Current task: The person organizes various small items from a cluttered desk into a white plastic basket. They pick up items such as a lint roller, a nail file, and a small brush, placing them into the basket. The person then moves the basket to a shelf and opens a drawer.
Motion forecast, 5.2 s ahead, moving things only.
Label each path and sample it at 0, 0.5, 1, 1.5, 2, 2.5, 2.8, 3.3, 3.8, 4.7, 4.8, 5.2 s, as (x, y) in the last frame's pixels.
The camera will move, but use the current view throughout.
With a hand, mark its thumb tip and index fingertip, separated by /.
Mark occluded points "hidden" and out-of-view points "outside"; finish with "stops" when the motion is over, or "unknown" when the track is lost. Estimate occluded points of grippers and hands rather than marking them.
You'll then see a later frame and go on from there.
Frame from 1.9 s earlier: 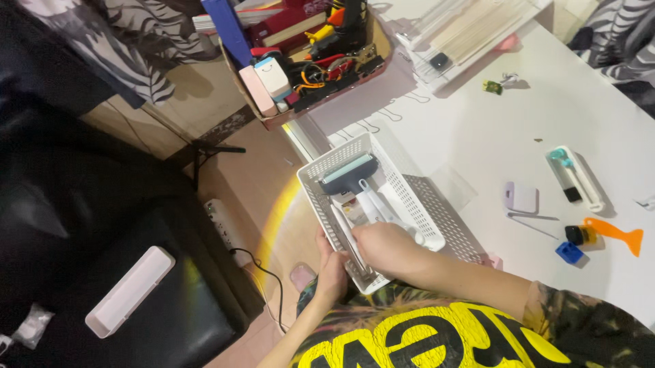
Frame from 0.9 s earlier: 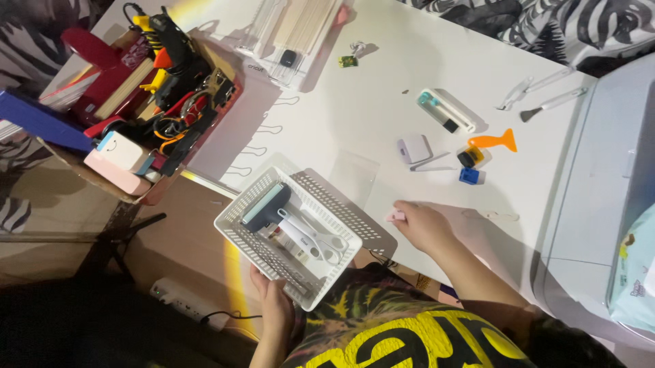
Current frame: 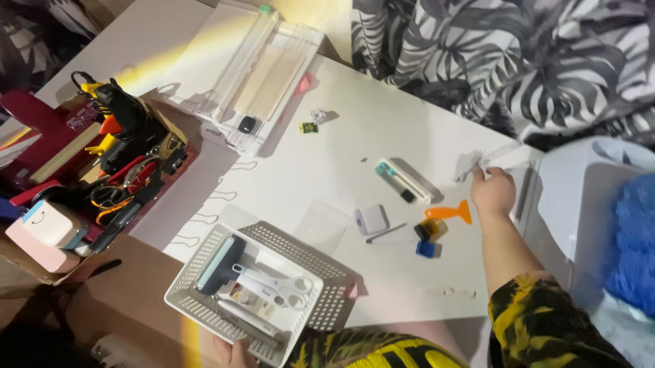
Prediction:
white perforated plastic basket: (244, 293) (246, 293) (257, 272) (260, 268) stops
white-handled weeding pick: (501, 152) (463, 151) (417, 150) (236, 299) (253, 274) (258, 281) (249, 291) stops
white-handled hook tool: (470, 166) (472, 154) (415, 182) (273, 336) (254, 341) (237, 356) (236, 340) (256, 345) (259, 280) (247, 291) stops
white-handled metal spatula: (515, 167) (497, 155) (408, 167) (251, 311) (213, 335) (192, 362) (197, 354) (212, 341) (206, 352) (271, 330) (280, 331) (280, 269)
left hand: (246, 347)/(234, 332) (253, 350)/(253, 343) (256, 320)/(242, 301) (266, 329)/(244, 304) (225, 337)/(229, 332) (204, 359)/(206, 353) (214, 352)/(214, 346) (234, 339)/(234, 335) (210, 363)/(215, 341) (253, 353)/(252, 345) (251, 359)/(257, 352) (253, 344)/(213, 328)
right hand: (480, 174)/(488, 176) (473, 163)/(480, 163) (418, 190)/(419, 174) (282, 340)/(264, 318) (279, 292)/(277, 276) (279, 302)/(280, 292) (268, 328)/(262, 323) (272, 349)/(270, 344) (278, 291)/(276, 283) (260, 315)/(259, 309) (271, 317)/(272, 317) (304, 311)/(303, 297)

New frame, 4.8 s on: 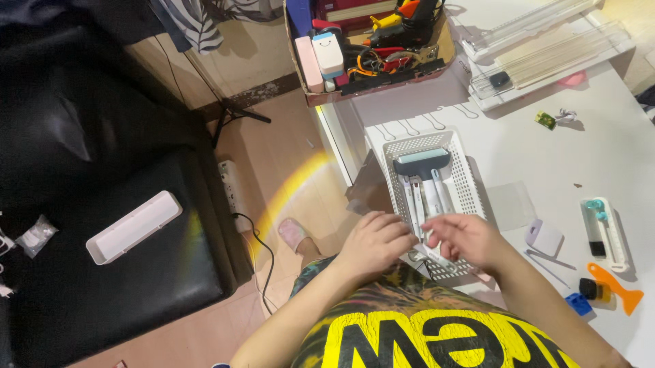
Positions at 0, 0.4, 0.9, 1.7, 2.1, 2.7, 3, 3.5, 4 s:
white perforated plastic basket: (434, 194) (434, 194) (430, 195) (426, 196) (423, 195) (424, 195) (426, 196) (423, 196) (419, 196)
white-handled metal spatula: (422, 248) (446, 208) (455, 201) (445, 195) (445, 193) (445, 193) (445, 193) (442, 195) (436, 201)
white scissors: (432, 197) (432, 197) (432, 197) (432, 197) (432, 205) (434, 214) (418, 222) stops
left hand: (412, 245)/(413, 245) (401, 239)/(392, 203) (413, 250)/(388, 217) (403, 252)/(383, 216) (404, 250)/(384, 217) (407, 249)/(389, 219) (410, 251)/(389, 220) (404, 251)/(381, 221) (380, 247)/(369, 217)
right hand: (435, 232)/(425, 233) (456, 251)/(455, 241) (463, 233)/(469, 219) (456, 223)/(459, 226) (441, 235)/(448, 238) (452, 229)/(449, 223) (434, 232)/(437, 239) (445, 223)/(447, 225) (541, 243)/(551, 240)

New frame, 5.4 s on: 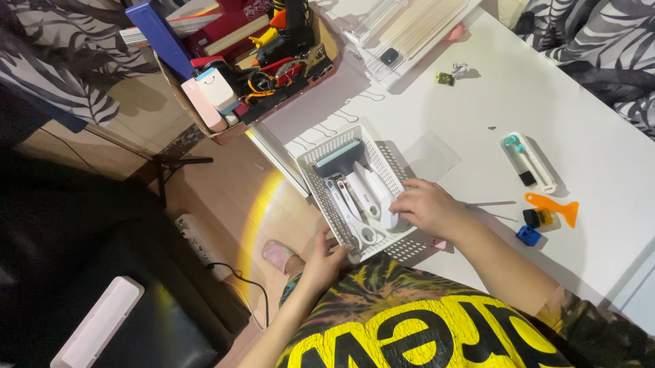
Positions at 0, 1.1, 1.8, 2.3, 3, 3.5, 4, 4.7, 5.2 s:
orange plastic scraper: (554, 208) (554, 208) (502, 180) (378, 184) (522, 174) (471, 184) (426, 138) (273, 68) (274, 62)
thin gray nail files: (493, 209) (493, 209) (493, 209) (493, 209) (493, 209) (479, 184) (413, 119) (264, 57) hidden
left hand: (350, 250)/(332, 230) (341, 258)/(330, 231) (345, 255)/(331, 231) (350, 256)/(328, 231) (354, 249)/(339, 232) (352, 251)/(336, 231) (314, 243)/(304, 232) (281, 255)/(274, 245) (285, 251)/(279, 239)
right hand: (405, 218)/(395, 214) (527, 199)/(514, 188) (506, 187)/(502, 182) (397, 197)/(401, 198) (501, 212)/(511, 194) (474, 202)/(476, 204) (423, 147)/(414, 127) (289, 64)/(279, 63) (303, 69)/(293, 62)

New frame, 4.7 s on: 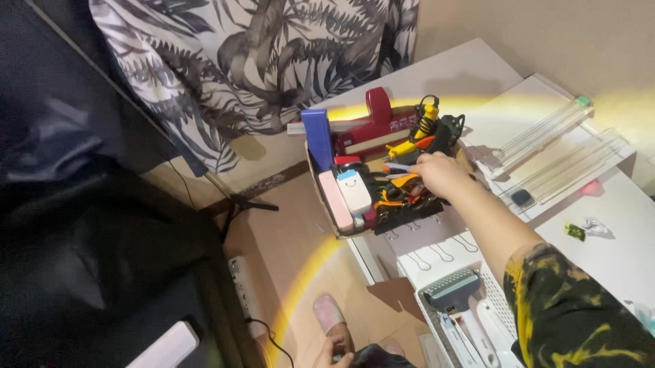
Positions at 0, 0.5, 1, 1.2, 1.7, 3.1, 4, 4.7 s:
white perforated plastic basket: (473, 322) (473, 322) (465, 320) (454, 322) (446, 332) (475, 336) stops
clear blade case with black cap: (645, 333) (645, 333) (645, 333) (645, 333) (645, 333) (469, 362) (402, 355) (380, 228)
left hand: (354, 358)/(346, 342) (358, 355)/(350, 335) (436, 362)/(421, 338) outside/(430, 355) outside/(421, 360) outside outside (380, 248)/(376, 240)
right hand: (424, 182)/(410, 176) (439, 192)/(428, 181) outside/(604, 347) outside outside/(595, 361) outside (515, 355)/(504, 336) (491, 339)/(491, 325)

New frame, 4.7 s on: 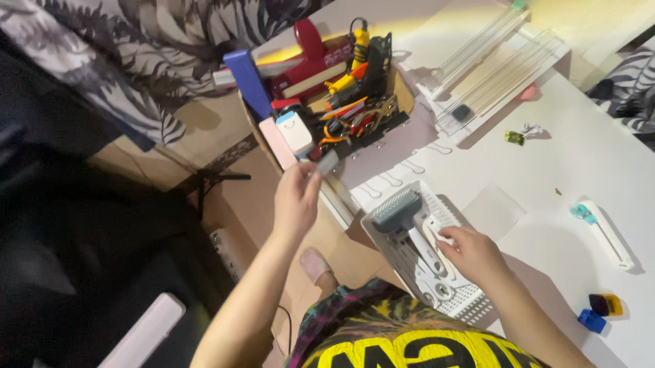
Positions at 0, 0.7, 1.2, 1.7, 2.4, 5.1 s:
clear blade case with black cap: (324, 165) (310, 97) (355, 108) (360, 107) (350, 115) (350, 115)
white and teal cutter: (604, 233) (604, 233) (604, 233) (604, 233) (469, 150) (360, 113)
slim cream craft knife: (438, 245) (450, 232) (456, 229) (444, 246) stops
small green-gold packet: (515, 137) (515, 137) (515, 137) (515, 137) (515, 137) (517, 220)
left hand: (320, 180)/(316, 175) (300, 95)/(304, 95) (350, 113)/(349, 112) (349, 116)/(351, 107) (359, 310)/(354, 305) (363, 294)/(362, 276)
right hand: (442, 250)/(442, 239) (464, 273)/(464, 266) (463, 269)/(461, 262) (565, 255)/(579, 242) (473, 163)/(468, 152) (519, 230)/(529, 214)

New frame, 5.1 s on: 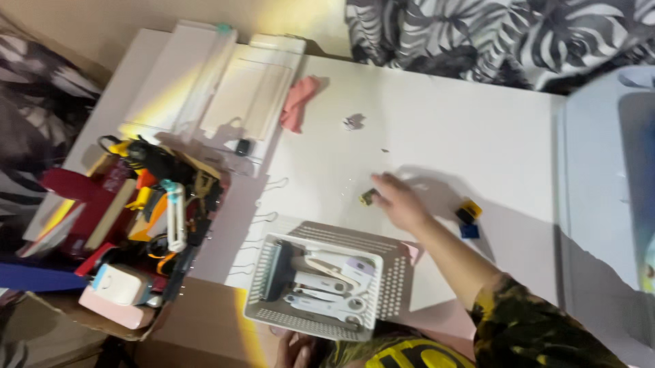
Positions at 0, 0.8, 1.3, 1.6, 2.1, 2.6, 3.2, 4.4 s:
white perforated plastic basket: (314, 286) (307, 310) (314, 292) (312, 269) (316, 256) stops
pink triangular corner punch: (412, 250) (412, 250) (401, 254) (403, 249) (398, 263) (392, 269) hidden hidden
small blue block: (469, 231) (447, 260) (419, 268) (420, 258) (410, 275) (407, 290) (389, 293) hidden
yellow and black block: (468, 212) (440, 240) (406, 250) (412, 236) (407, 253) (402, 266) (395, 266) hidden
left hand: (307, 355)/(299, 335) (312, 366)/(300, 341) (326, 346)/(307, 324) (315, 317)/(296, 307) (327, 332)/(290, 323) (335, 349)/(325, 329) (359, 351)/(354, 331) (367, 367)/(361, 343)
right hand: (376, 201)/(375, 183) (442, 251)/(436, 236) (413, 258)/(402, 253) (411, 250)/(404, 235) (403, 267)/(403, 258) (403, 276)/(394, 258) (387, 280)/(381, 265) (376, 334)/(371, 330)

